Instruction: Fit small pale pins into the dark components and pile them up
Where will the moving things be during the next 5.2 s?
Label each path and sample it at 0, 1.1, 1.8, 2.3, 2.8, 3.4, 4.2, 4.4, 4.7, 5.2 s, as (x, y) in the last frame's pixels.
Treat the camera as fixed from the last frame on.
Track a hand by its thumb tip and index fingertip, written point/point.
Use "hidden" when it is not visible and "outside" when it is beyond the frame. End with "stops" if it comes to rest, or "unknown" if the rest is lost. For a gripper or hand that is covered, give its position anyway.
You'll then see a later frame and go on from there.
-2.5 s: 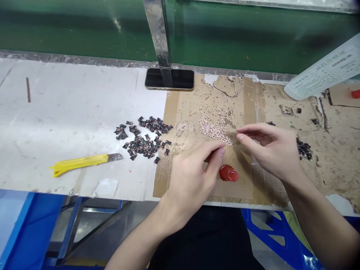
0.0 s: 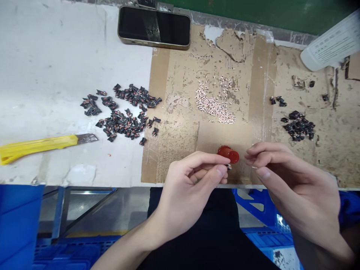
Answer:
small dark component: (229, 167) (250, 181) (258, 188) (287, 189) (292, 140) hidden hidden hidden hidden hidden
small pale pin: (255, 167) (252, 182) hidden hidden hidden hidden hidden hidden hidden hidden
left hand: (224, 167)/(233, 167) (260, 181)/(255, 178) (280, 209)/(265, 188) (330, 216)/(266, 172) (155, 132)/(159, 129) (156, 134)/(160, 132) (254, 150)/(264, 148) (244, 151)/(258, 153) (245, 159)/(254, 164) (180, 145)/(184, 141)
right hand: (252, 167)/(252, 170) (248, 183)/(254, 187) (259, 190)/(268, 193) unknown

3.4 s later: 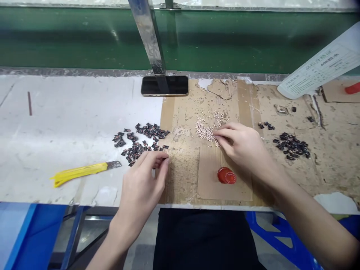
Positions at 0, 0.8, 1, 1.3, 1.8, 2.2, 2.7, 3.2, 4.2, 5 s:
left hand: (165, 160)/(168, 158) (235, 172)/(242, 171) (229, 173)/(240, 174) (231, 179)/(239, 184) (184, 169)/(186, 166) (192, 169)/(197, 166) (242, 181)/(248, 180) (232, 187)/(239, 190) (225, 198)/(232, 197) (204, 188)/(211, 176)
right hand: (218, 135)/(212, 138) (239, 170)/(241, 163) (238, 174)/(244, 164) (239, 180)/(243, 172) (223, 143)/(219, 140) (225, 138)/(221, 136) (247, 178)/(252, 173) (238, 189)/(241, 186) (245, 189)/(243, 188) (240, 187)/(234, 183)

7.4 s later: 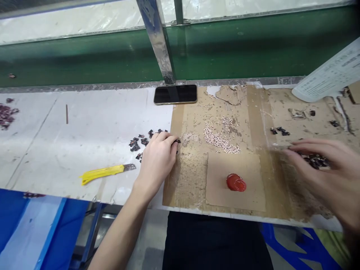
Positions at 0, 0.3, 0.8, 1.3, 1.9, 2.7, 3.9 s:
small dark component: hidden hidden (181, 146) hidden hidden (214, 178) (242, 198)
small pale pin: hidden hidden hidden hidden (255, 193) (246, 191) (248, 200)
left hand: (175, 142)/(180, 141) (174, 143)/(178, 142) (183, 151)/(188, 144) (248, 184)/(257, 182) (253, 192)/(254, 196) (211, 179)/(219, 175) (243, 200)/(245, 193)
right hand: (283, 151)/(289, 149) (224, 143)/(219, 143) (236, 143)/(237, 137) (254, 183)/(259, 174) (255, 193)/(254, 194) (248, 191)/(247, 190) (249, 201)/(250, 204)

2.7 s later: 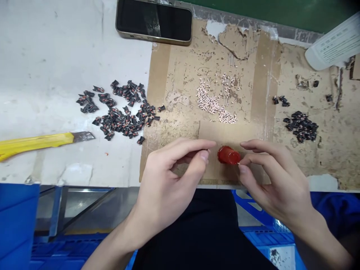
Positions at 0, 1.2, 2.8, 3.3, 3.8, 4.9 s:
small dark component: (209, 151) (245, 173) hidden (312, 134) (301, 136) hidden
small pale pin: (238, 164) (249, 174) hidden hidden hidden hidden
left hand: (205, 152)/(217, 147) (245, 175)/(251, 168) (129, 81)/(141, 78) (146, 66)/(153, 80) (155, 63)/(150, 77) (192, 104)/(177, 91)
right hand: (240, 164)/(241, 163) (248, 175)/(253, 180) unknown

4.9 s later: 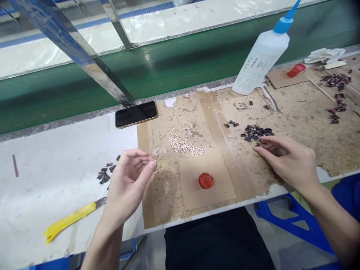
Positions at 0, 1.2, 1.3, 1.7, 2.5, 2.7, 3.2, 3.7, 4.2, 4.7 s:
small pale pin: (156, 160) (161, 180) (163, 182) (171, 182) (191, 180) (200, 190) (202, 192) (191, 189) hidden hidden
left hand: (156, 162)/(147, 157) (160, 181)/(150, 176) (162, 183)/(152, 178) (160, 181)/(171, 174) (192, 180)/(185, 178) (203, 193)/(191, 188) (200, 191)/(194, 190) (190, 190)/(184, 188) (187, 196)/(194, 194) (186, 196)/(194, 192)

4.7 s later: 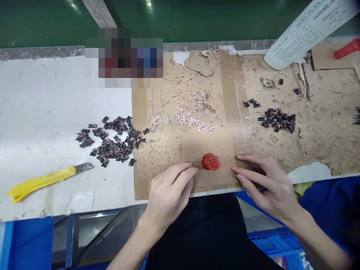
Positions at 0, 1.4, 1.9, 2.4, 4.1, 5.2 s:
small pale pin: hidden hidden (259, 203) (237, 196) hidden (239, 173)
small dark component: hidden hidden hidden hidden (127, 161) (161, 178)
left hand: (187, 174)/(198, 171) (276, 214)/(305, 226) (249, 205)/(262, 203) (236, 195)/(230, 192) (130, 165)/(131, 159) (158, 175)/(158, 177)
right hand: (242, 176)/(233, 169) (289, 207)/(283, 211) unknown

